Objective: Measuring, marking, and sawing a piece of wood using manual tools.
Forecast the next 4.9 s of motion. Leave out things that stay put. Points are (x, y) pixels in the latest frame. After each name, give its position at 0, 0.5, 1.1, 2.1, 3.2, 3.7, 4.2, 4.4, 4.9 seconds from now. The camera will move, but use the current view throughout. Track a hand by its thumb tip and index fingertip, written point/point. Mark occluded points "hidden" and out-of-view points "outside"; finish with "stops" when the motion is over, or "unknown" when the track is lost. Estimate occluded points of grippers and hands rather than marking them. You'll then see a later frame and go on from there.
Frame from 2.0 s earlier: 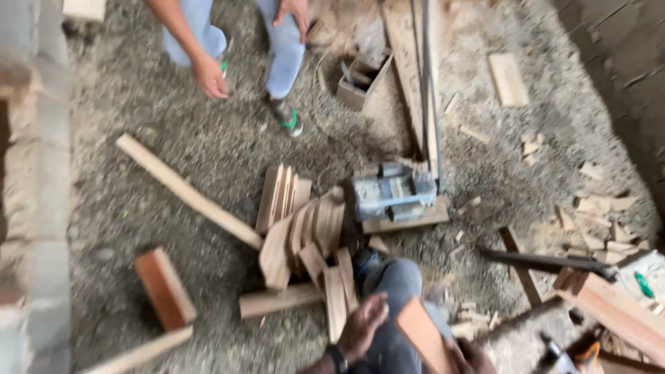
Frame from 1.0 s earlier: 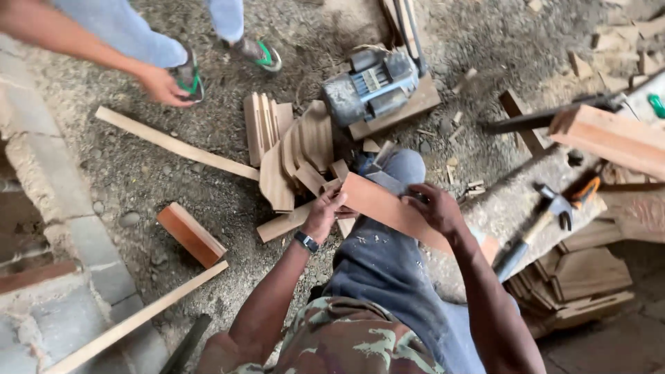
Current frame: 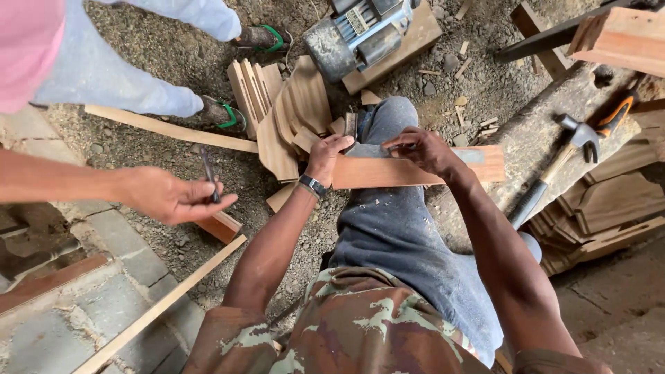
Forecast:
reddish wooden plank: (416, 168) (417, 169) (407, 168) (420, 176) (456, 195) (443, 204) (480, 220) (495, 210) (504, 202)
metal try square: (390, 152) (387, 153) (384, 151) (395, 154) (448, 169) (458, 180) (469, 188) (482, 182) (480, 175)
pen: (210, 175) (210, 175) (210, 175) (210, 175) hidden hidden (600, 259) (618, 255) (622, 245)
left hand: (354, 138)/(352, 136) (352, 141)/(347, 140) (342, 140)/(338, 139) (362, 156)/(358, 150) (410, 161)/(394, 139) (426, 161)/(416, 144) (425, 162)/(418, 150) (437, 154)/(434, 146) (447, 137)/(461, 136)
right hand: (390, 156)/(384, 145) (389, 149)/(383, 144) (393, 151)/(385, 147) (392, 159)/(384, 142) (487, 196)/(493, 175) unknown

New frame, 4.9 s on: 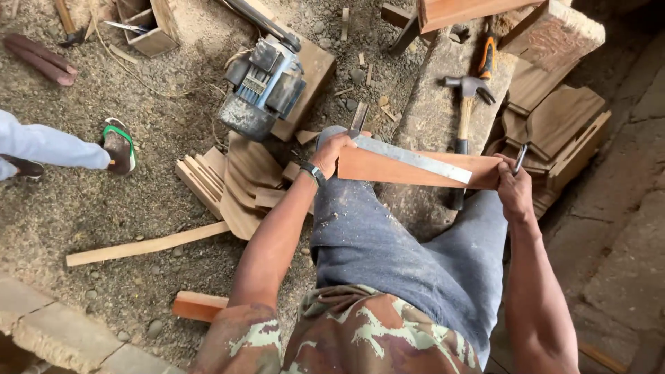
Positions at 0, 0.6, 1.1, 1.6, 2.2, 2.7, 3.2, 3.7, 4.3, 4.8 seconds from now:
metal try square: (400, 155) (401, 159) (361, 166) (383, 190) (421, 229) (471, 253) (531, 265) (439, 208) hidden hidden
pen: (519, 159) (518, 159) (507, 158) (563, 226) (496, 291) (527, 286) hidden hidden (392, 154) (397, 181)
left hand: (354, 138)/(369, 131) (356, 135)/(361, 131) (327, 122)/(335, 119) (249, 135)/(250, 134) (478, 256)/(461, 260) (501, 269)/(503, 247) (478, 288)/(481, 268) (414, 237)/(402, 245) (373, 159)/(383, 168) (390, 197)/(396, 186)
right hand: (503, 157)/(495, 150) (490, 161)/(491, 151) (488, 162)/(485, 157) (547, 234)/(541, 228) (467, 286)/(473, 274) (494, 278)/(487, 284) (512, 312)/(536, 318) (408, 266)/(420, 254) outside unknown

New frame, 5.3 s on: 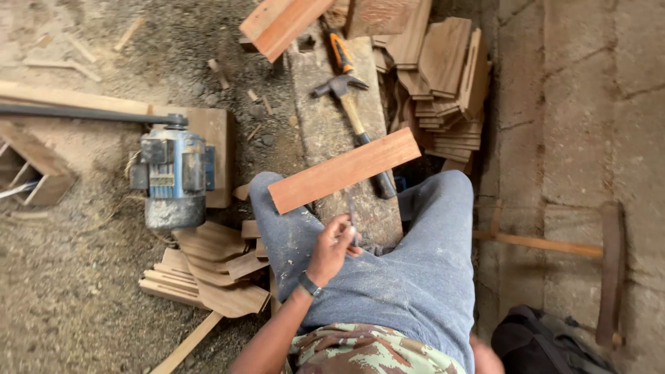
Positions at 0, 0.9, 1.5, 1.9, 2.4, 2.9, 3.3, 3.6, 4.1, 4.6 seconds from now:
reddish wooden plank: (344, 170) (344, 170) (344, 170) (356, 171) (335, 74) hidden hidden hidden hidden hidden
two-tone wooden plank: hidden outside outside (348, 158) (331, 66) outside hidden hidden hidden hidden
stack of wooden planks: (283, 21) (283, 21) (283, 21) (283, 21) (283, 21) (283, 21) outside outside outside (370, 172)
pen: (352, 216) (461, 207) (456, 201) (454, 199) (466, 214) (476, 77) outside outside outside (478, 157)
left hand: (353, 229)/(358, 219) (300, 52)/outside (324, 17)/outside (337, 192)/(335, 150) (321, 104)/(312, 60) (327, 2)/outside outside/(250, 17) (251, 10)/(254, 17) outside (279, 162)/(280, 165)
right hand: (470, 329)/(479, 337) (458, 209)/(463, 213) (454, 203)/(459, 207) (452, 205)/(457, 208) (456, 210)/(460, 216) (458, 81)/(470, 97) outside outside outside (457, 162)/(447, 164)

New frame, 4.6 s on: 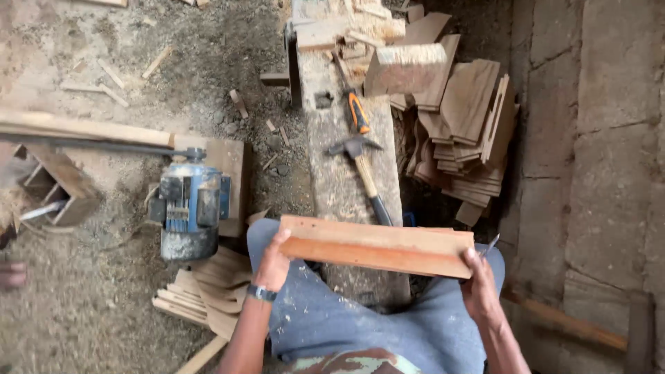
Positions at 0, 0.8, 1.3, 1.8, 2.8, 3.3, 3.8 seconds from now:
stack of wooden planks: (376, 247) (336, 258) (351, 261) (358, 255) stops
pen: (489, 246) (427, 287) (457, 243) hidden hidden hidden hidden
claw hammer: (367, 182) (367, 182) (367, 182) (378, 181) (511, 221) (499, 214) (498, 225)
left hand: (286, 229)/(288, 229) (253, 226)/(258, 219) (286, 197)/(295, 182) (276, 209)/(272, 191) (308, 247)/(277, 221) stops
right hand: (467, 250)/(457, 244) (406, 298)/(399, 282) (423, 251)/(426, 253) (392, 230)/(406, 223) (519, 248)/(522, 241) (502, 229)/(500, 226) (524, 225)/(533, 242)

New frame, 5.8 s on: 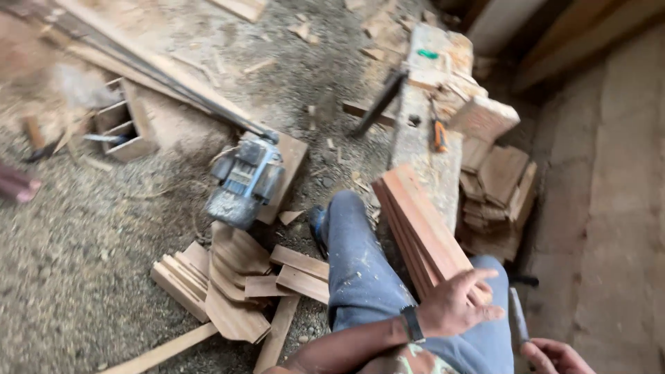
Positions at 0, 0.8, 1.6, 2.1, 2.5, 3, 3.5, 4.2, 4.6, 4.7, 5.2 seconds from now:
stack of wooden planks: (426, 237) (426, 237) (426, 237) (426, 237) (426, 237) (426, 237) (426, 237) (420, 234) (423, 212) (424, 203) (439, 198)
pen: (519, 317) outside outside outside hidden hidden hidden hidden hidden hidden hidden
left hand: (499, 314)/(496, 280) outside outside outside outside outside (470, 267)/(472, 263) (429, 227)/(414, 245) (435, 205)/(429, 220) (438, 201)/(433, 217) (466, 230)/(476, 204)
right hand: (534, 354)/(538, 352) outside outside outside unknown

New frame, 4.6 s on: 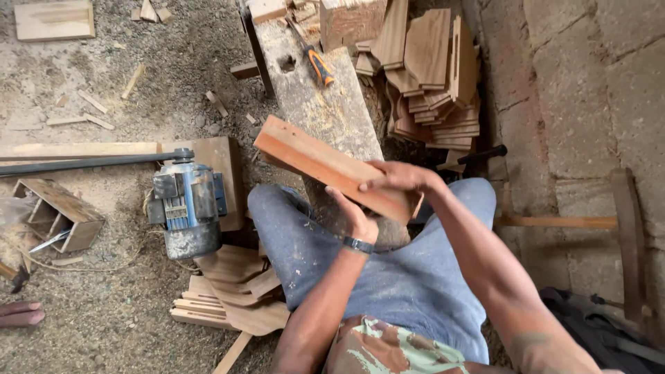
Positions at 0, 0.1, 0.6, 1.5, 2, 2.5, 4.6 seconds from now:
stack of wooden planks: (338, 171) (337, 160) (343, 159) (316, 144) (311, 137) (319, 143) (375, 174)
orange-handled chisel: (318, 65) (318, 65) (318, 65) (318, 65) (318, 65) (318, 65) (287, 20)
left hand: (325, 177)/(343, 180) (329, 167)/(348, 172) (367, 185)/(361, 155) (242, 313)/(239, 307) (234, 269)/(234, 266) (172, 281)/(165, 282) (289, 33)/(269, 3)
right hand: (356, 190)/(357, 168) (359, 170)/(356, 152) (458, 90)/(454, 94) (378, 187)/(379, 130) (385, 173)/(376, 130) (380, 179)/(382, 125) (473, 258)/(484, 253)

